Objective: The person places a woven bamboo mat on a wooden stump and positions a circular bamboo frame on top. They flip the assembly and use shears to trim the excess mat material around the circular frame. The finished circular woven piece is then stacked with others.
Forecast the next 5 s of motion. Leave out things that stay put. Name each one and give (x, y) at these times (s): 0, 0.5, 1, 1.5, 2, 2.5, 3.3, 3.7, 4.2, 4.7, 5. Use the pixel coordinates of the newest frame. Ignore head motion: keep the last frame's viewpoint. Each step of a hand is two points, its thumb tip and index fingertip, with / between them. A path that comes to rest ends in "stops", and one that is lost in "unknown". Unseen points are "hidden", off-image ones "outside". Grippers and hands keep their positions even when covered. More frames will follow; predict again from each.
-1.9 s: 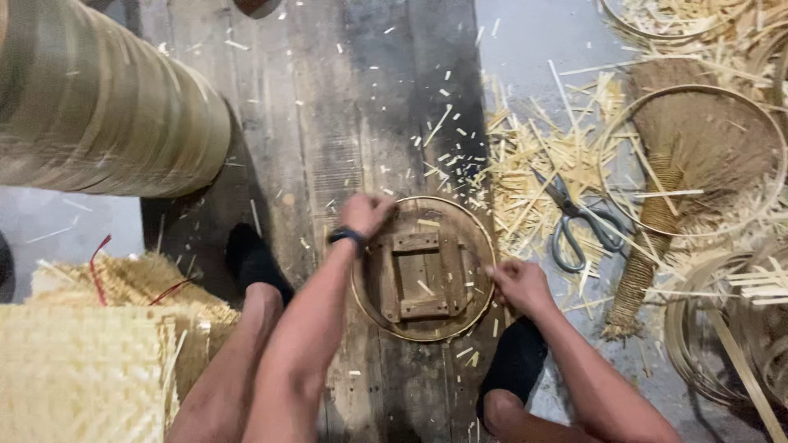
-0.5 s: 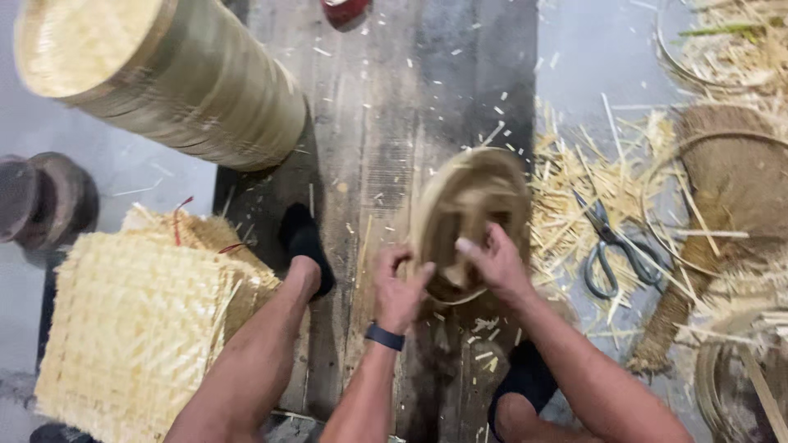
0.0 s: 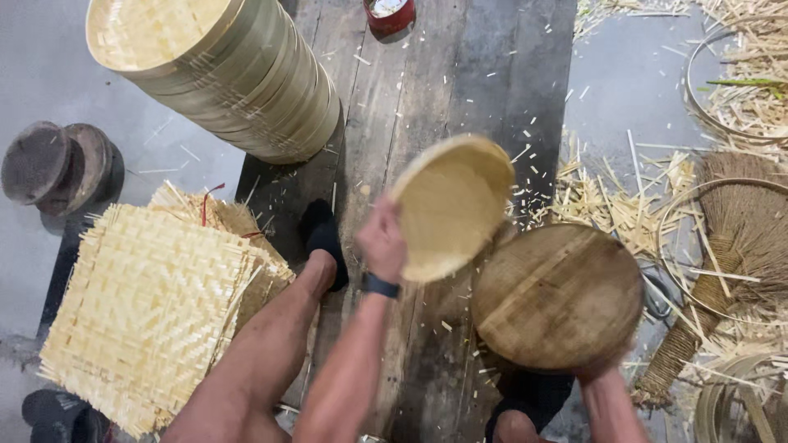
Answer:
round wooden mold block: (557, 297) (525, 278) (498, 262) (473, 248) stops
round woven bamboo tray: (448, 207) (467, 240) (479, 234) (236, 6) (145, 12) (180, 37) stops
woven bamboo mat: (148, 314) (148, 314) (148, 314) (148, 314) (148, 314) (148, 314) (164, 299) (426, 184) (492, 239) (488, 243) (514, 245)
left hand: (388, 202)/(389, 186) (408, 183)/(405, 197) (506, 314)/(517, 288) (244, 61)/(252, 50) (174, 77)/(178, 46) (242, 192)/(190, 140) (166, 305)/(167, 326) (418, 273)/(413, 261) (427, 229)/(408, 224) (426, 237)/(411, 235) (492, 287)/(491, 289)
right hand: (598, 268)/(561, 262) (549, 293)/(524, 298) (523, 324)/(523, 336) (526, 330)/(527, 336) (521, 322)/(525, 327) (520, 324)/(522, 323) (525, 331)/(530, 331) (556, 309)/(558, 295) (557, 272)/(557, 271) (481, 270)/(490, 239) (481, 278)/(487, 245)

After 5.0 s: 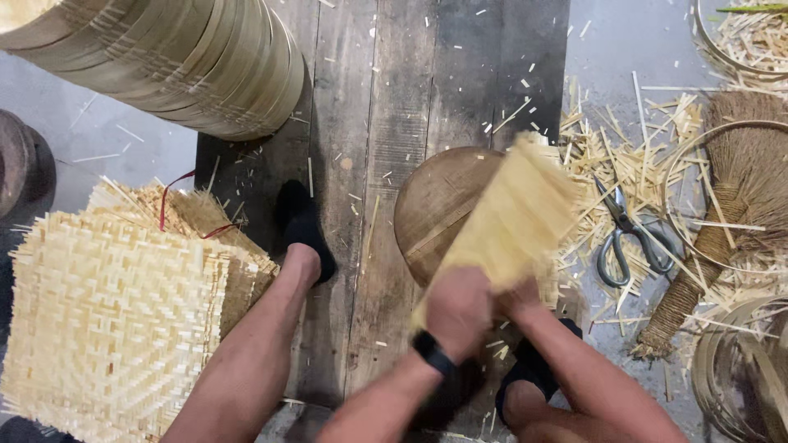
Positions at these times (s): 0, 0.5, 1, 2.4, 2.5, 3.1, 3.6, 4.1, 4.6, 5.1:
woven bamboo mat: (502, 231) (468, 216) (462, 225) (468, 219) (468, 219) (468, 219) (468, 219) (468, 219) (473, 214) (472, 227)
thin bamboo hoop: (736, 197) (736, 197) (736, 197) (476, 178) (472, 175) (465, 214) (466, 214) (464, 217) (472, 228) (468, 243)
left hand: (483, 286)/(482, 290) (400, 219)/(386, 215) (396, 223)/(382, 220) (361, 187)/(374, 195) (363, 187)/(375, 184) (392, 221)/(384, 216) (394, 223)/(386, 213) (393, 221)/(385, 213) (472, 155)/(471, 142) (470, 143)/(467, 152)
right hand: (467, 266)/(470, 229) (462, 263)/(467, 224) (649, 230)/(680, 216) (596, 200)/(607, 157) (571, 202)/(581, 177) (542, 227)/(551, 217) (542, 228)/(550, 222) (536, 228)/(542, 223) (426, 290)/(435, 242) (492, 155)/(500, 174)

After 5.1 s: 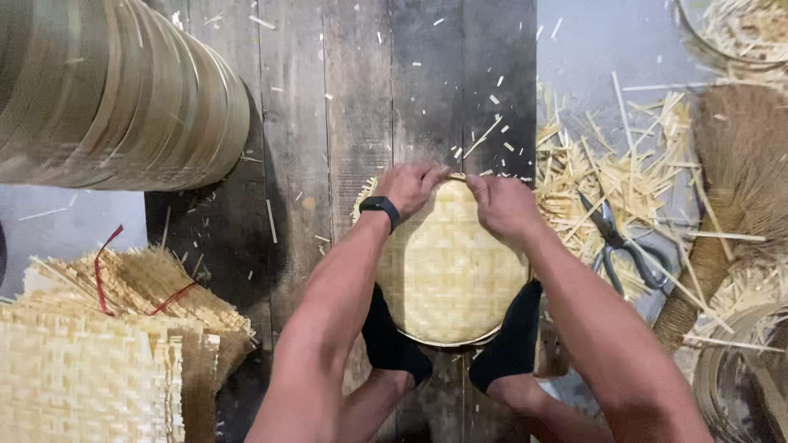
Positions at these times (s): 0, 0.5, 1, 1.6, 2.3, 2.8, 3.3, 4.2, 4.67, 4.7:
round wooden mold block: hidden hidden hidden hidden hidden (453, 264) (459, 279) (453, 289) (452, 282) (451, 281)
woven bamboo mat: (451, 261) (447, 255) (444, 268) (435, 271) (434, 246) (457, 273) (460, 289) (455, 291) (454, 285) (452, 284)
thin bamboo hoop: (451, 261) (447, 255) (444, 268) (435, 269) (433, 243) (458, 272) (459, 285) (453, 289) (452, 282) (451, 281)
large metal shears: (614, 241) (614, 241) (614, 241) (614, 241) (614, 241) (614, 241) (614, 241) (597, 239) (597, 295) (599, 296)
left hand: (442, 166)/(439, 171) (443, 167)/(416, 183) (415, 153)/(394, 138) (365, 207)/(364, 224) (347, 226)/(349, 228) (336, 241)/(363, 237) (442, 291)/(393, 263) (507, 295)/(461, 241) (503, 299)/(471, 241) (503, 298)/(471, 241)
right hand: (467, 178)/(478, 194) (498, 182)/(496, 209) (412, 160)/(421, 172) (421, 183)/(433, 182) (516, 259)/(520, 253) (579, 240)/(525, 248) (471, 272)/(473, 229) (594, 290)/(621, 269) (592, 316)/(589, 299) (594, 319)/(591, 302)

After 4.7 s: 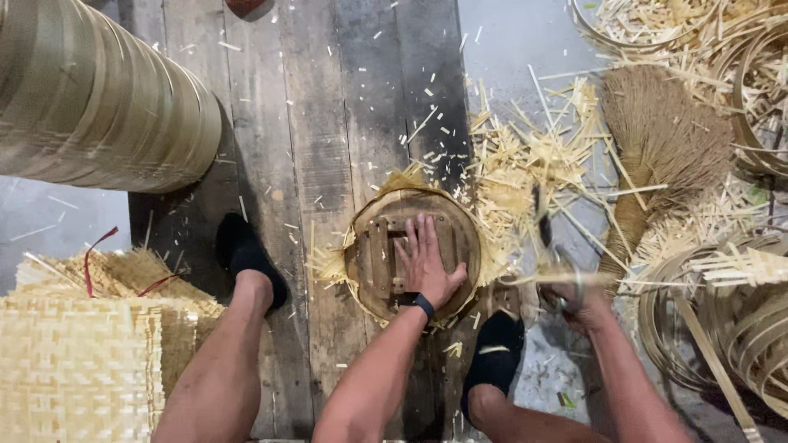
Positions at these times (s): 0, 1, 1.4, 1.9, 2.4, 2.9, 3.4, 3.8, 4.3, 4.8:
large metal shears: (548, 256) (494, 235) (498, 232) (496, 233) (503, 233) (488, 219) (494, 226) (490, 219) (482, 209) (483, 216)
left hand: (462, 267)/(426, 214) (450, 279)/(440, 221) (441, 293)/(452, 238) (457, 285)/(429, 236) (466, 276)/(425, 231) (452, 300)/(439, 244) (426, 294)/(436, 252) (410, 302)/(432, 262) (461, 277)/(435, 227) (444, 284)/(426, 232)
right hand: (549, 281)/(547, 268) (501, 258)/(518, 241) (504, 244)/(523, 233) (503, 246)/(521, 238) (503, 249)/(526, 240) (496, 238)/(517, 224) (505, 240)/(519, 232) (505, 234)/(518, 225) (496, 221)/(509, 208) (499, 229)/(511, 214)

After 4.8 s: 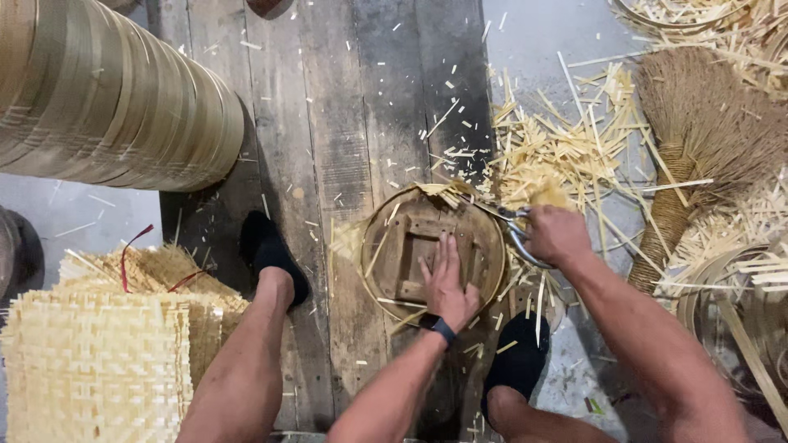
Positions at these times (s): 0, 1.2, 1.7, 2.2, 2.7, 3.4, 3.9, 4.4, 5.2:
woven bamboo mat: (433, 255) (435, 257) (432, 258) (435, 264) (436, 268) (433, 269) (437, 275) (444, 278) (442, 256)
thin bamboo hoop: (433, 255) (435, 257) (432, 258) (435, 264) (436, 268) (433, 269) (437, 275) (444, 278) (442, 256)
large metal shears: (507, 218) (512, 222) (520, 227) (510, 223) (495, 218) (509, 226) (589, 197) stops
left hand: (465, 288)/(447, 235) (481, 277)/(442, 235) (459, 302)/(450, 252) (438, 305)/(455, 265) (435, 306)/(459, 280) (420, 321)/(453, 288) (441, 195)/(431, 200) (450, 203)/(434, 206) (391, 305)/(387, 302)
right hand: (524, 232)/(538, 216) (530, 222)/(539, 221) (542, 236)/(548, 226) (512, 239)/(541, 227) (505, 233)/(532, 219) (521, 238)/(535, 226) (520, 252)/(533, 239) (494, 254)/(501, 259) (511, 270)/(517, 264)

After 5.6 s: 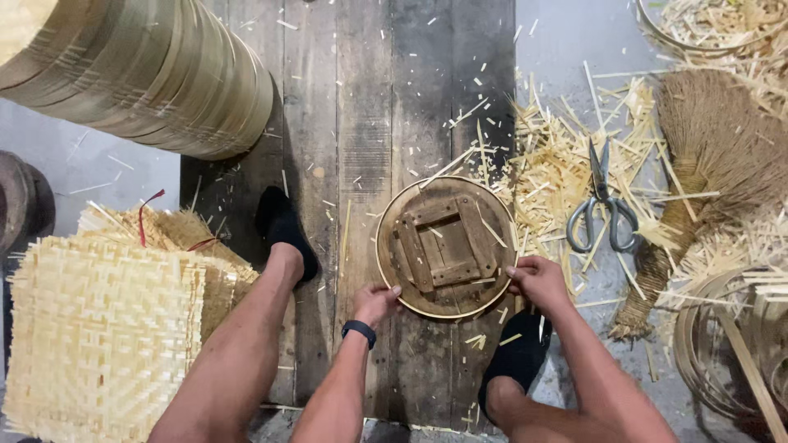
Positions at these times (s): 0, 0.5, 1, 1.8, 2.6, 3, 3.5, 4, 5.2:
round wooden mold block: (446, 246) (490, 234) (508, 261) hidden (432, 231) stops
woven bamboo mat: (446, 246) (470, 203) (393, 173) (440, 220) outside outside outside outside hidden
thin bamboo hoop: (446, 246) (471, 206) (393, 172) (440, 220) outside outside outside outside hidden
woven bamboo mat: (103, 338) (103, 338) (103, 338) (103, 338) (103, 338) (103, 338) (103, 338) (103, 338) (129, 309)
left hand: (398, 286)/(392, 287) (437, 253)/(424, 224) (313, 156)/(319, 156) (531, 251)/(515, 218) (207, 99)/(217, 78) outside outside outside (204, 331)/(128, 327)
right hand: (512, 266)/(521, 261) (502, 216)/(477, 204) (551, 256)/(519, 250) (505, 304)/(506, 303) (502, 297)/(511, 305) (503, 296)/(508, 295) stops

